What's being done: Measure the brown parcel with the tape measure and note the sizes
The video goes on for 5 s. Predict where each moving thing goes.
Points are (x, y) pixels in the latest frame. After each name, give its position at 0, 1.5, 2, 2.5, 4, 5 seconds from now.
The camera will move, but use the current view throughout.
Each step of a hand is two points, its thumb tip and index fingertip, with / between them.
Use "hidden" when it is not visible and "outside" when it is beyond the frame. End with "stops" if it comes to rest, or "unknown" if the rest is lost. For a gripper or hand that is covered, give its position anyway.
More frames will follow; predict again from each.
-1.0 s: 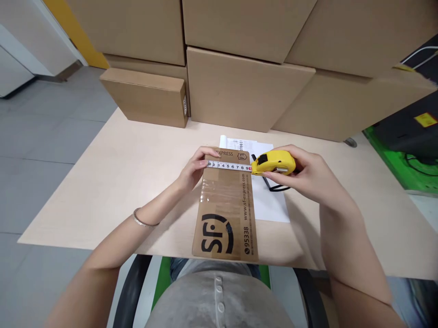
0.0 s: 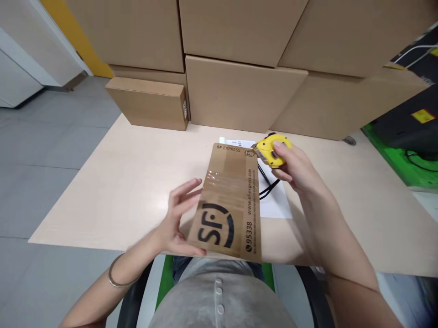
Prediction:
brown SF Express parcel: (228, 200) (215, 187) hidden hidden (217, 183) (217, 184)
yellow tape measure: (273, 150) (245, 175) stops
black pen: (264, 174) (268, 156) (284, 175) (282, 173) stops
left hand: (203, 258)/(195, 203) (187, 164)/(193, 161) unknown
right hand: (270, 140)/(270, 153) (261, 167)/(263, 176) (250, 177)/(260, 179) (252, 179)/(260, 181) stops

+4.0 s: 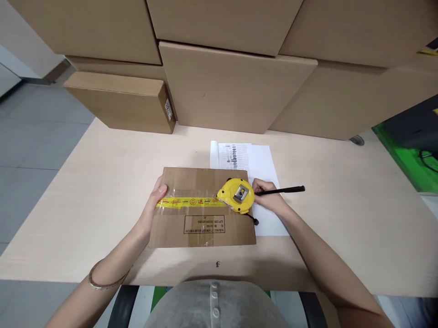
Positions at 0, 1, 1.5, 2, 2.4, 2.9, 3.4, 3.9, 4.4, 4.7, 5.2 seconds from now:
brown SF Express parcel: (204, 206) (204, 206) (205, 208) (207, 209) (208, 210) (205, 215) (207, 211) (209, 208) (208, 208) (209, 212) (208, 213)
yellow tape measure: (237, 195) (237, 195) (237, 195) (237, 195) (237, 195) (187, 206) (230, 200) (275, 200) (277, 198) (246, 195) (205, 193)
black pen: (281, 190) (280, 191) (280, 187) (257, 181) (239, 189) stops
right hand: (246, 194)/(257, 195) (246, 194)/(256, 194) (244, 189)/(256, 193) (255, 188)/(263, 202) (258, 200)/(251, 176) (181, 220)/(173, 203) (229, 211)/(218, 197) (271, 211)/(269, 193) (273, 209)/(270, 188) (239, 209)/(234, 191) (196, 208)/(199, 185)

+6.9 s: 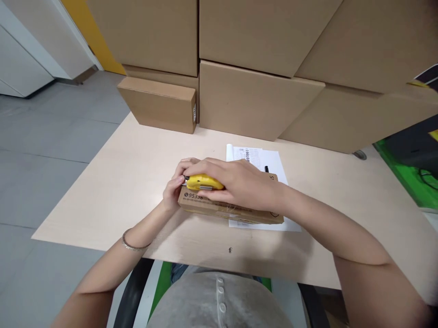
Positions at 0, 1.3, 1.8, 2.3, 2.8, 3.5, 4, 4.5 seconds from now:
brown SF Express parcel: (231, 200) (232, 191) (229, 196) (233, 191) (237, 202) stops
yellow tape measure: (204, 183) (296, 198) (221, 185) (320, 212) (274, 157) (232, 154) (288, 166) (270, 160)
left hand: (182, 175)/(191, 175) (184, 173)/(194, 172) (172, 174)/(196, 171) (183, 190)/(190, 148) (228, 272)/(232, 210) (213, 148)/(229, 156) (226, 158)/(228, 159) (224, 158)/(220, 138)
right hand: (201, 192)/(185, 179) (281, 206)/(272, 186) (222, 195)/(211, 178) (310, 206)/(302, 201) (266, 154)/(261, 152) (223, 166)/(230, 155) (278, 178)/(285, 166) (256, 171)/(264, 159)

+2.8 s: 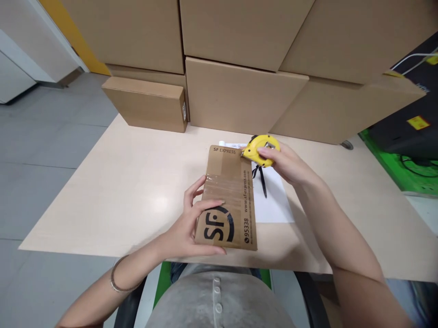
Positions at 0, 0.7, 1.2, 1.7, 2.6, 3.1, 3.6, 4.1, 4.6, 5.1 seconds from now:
brown SF Express parcel: (227, 197) (226, 197) (228, 199) (227, 198) (221, 195) (221, 196) (219, 196) stops
yellow tape measure: (262, 150) (220, 150) (275, 159) (257, 153) (297, 152) (268, 185) (242, 192) stops
black pen: (264, 183) (264, 183) (264, 183) (264, 183) (264, 183) (264, 183) (264, 183) (274, 165) (291, 182) (287, 180)
left hand: (222, 266)/(222, 204) (201, 145)/(219, 152) (215, 154)/(217, 155) (213, 154)/(209, 135) (179, 194)/(172, 171) (189, 174)/(195, 165) (189, 175)/(192, 169) (191, 172)/(193, 166) (191, 172)/(192, 168) (190, 173)/(192, 173)
right hand: (254, 148)/(250, 146) (212, 162)/(218, 151) (266, 170)/(273, 159) (244, 165)/(252, 153) (289, 144)/(284, 151) (261, 179)/(264, 185) (262, 173)/(273, 185) (259, 176)/(262, 186) (253, 184)/(264, 187) (252, 187)/(263, 190)

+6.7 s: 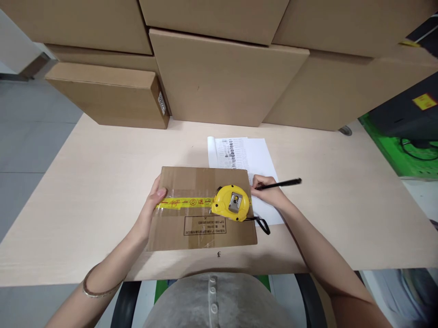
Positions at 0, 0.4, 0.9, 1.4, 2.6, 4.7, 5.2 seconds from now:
brown SF Express parcel: (203, 208) (203, 207) (204, 208) (207, 207) (206, 206) (206, 199) (203, 208)
yellow tape measure: (231, 202) (231, 202) (231, 202) (231, 202) (275, 196) (294, 211) (166, 197)
black pen: (278, 185) (281, 180) (258, 169) (241, 185) stops
left hand: (167, 185)/(175, 179) (168, 185)/(174, 178) (167, 186)/(173, 172) (169, 187)/(167, 164) (162, 196)/(174, 181) (137, 189)/(156, 176) (141, 188)/(155, 181)
right hand: (244, 187)/(259, 190) (245, 186)/(258, 189) (251, 179)/(267, 192) (259, 177)/(258, 173) (272, 208)/(275, 187) (271, 227)/(276, 180) (170, 211)/(150, 187)

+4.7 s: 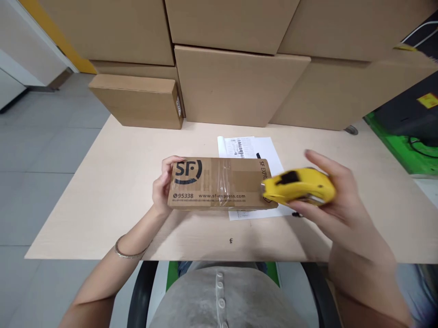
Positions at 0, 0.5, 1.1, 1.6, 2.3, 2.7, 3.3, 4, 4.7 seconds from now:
brown SF Express parcel: (222, 183) (219, 192) (224, 184) (224, 190) (228, 189) (241, 208) (238, 207) (241, 207) (242, 210)
yellow tape measure: (300, 187) (192, 176) (302, 174) (206, 183) (308, 198) (272, 153) (230, 155) (289, 163) (288, 149)
left hand: (166, 171)/(179, 163) (169, 171)/(177, 168) (175, 177)/(179, 164) (164, 174)/(180, 166) (178, 205)/(188, 165) (243, 273)/(248, 227) (213, 151)/(225, 154) (222, 161)/(225, 155) (196, 236)/(210, 180)
right hand: (281, 201)/(284, 161) (196, 186)/(180, 167) (292, 186)/(287, 165) (204, 194)/(199, 178) (301, 196)/(298, 190) (271, 150)/(269, 155) (223, 170)/(220, 154) (280, 176)/(282, 162) (278, 147)/(279, 147)

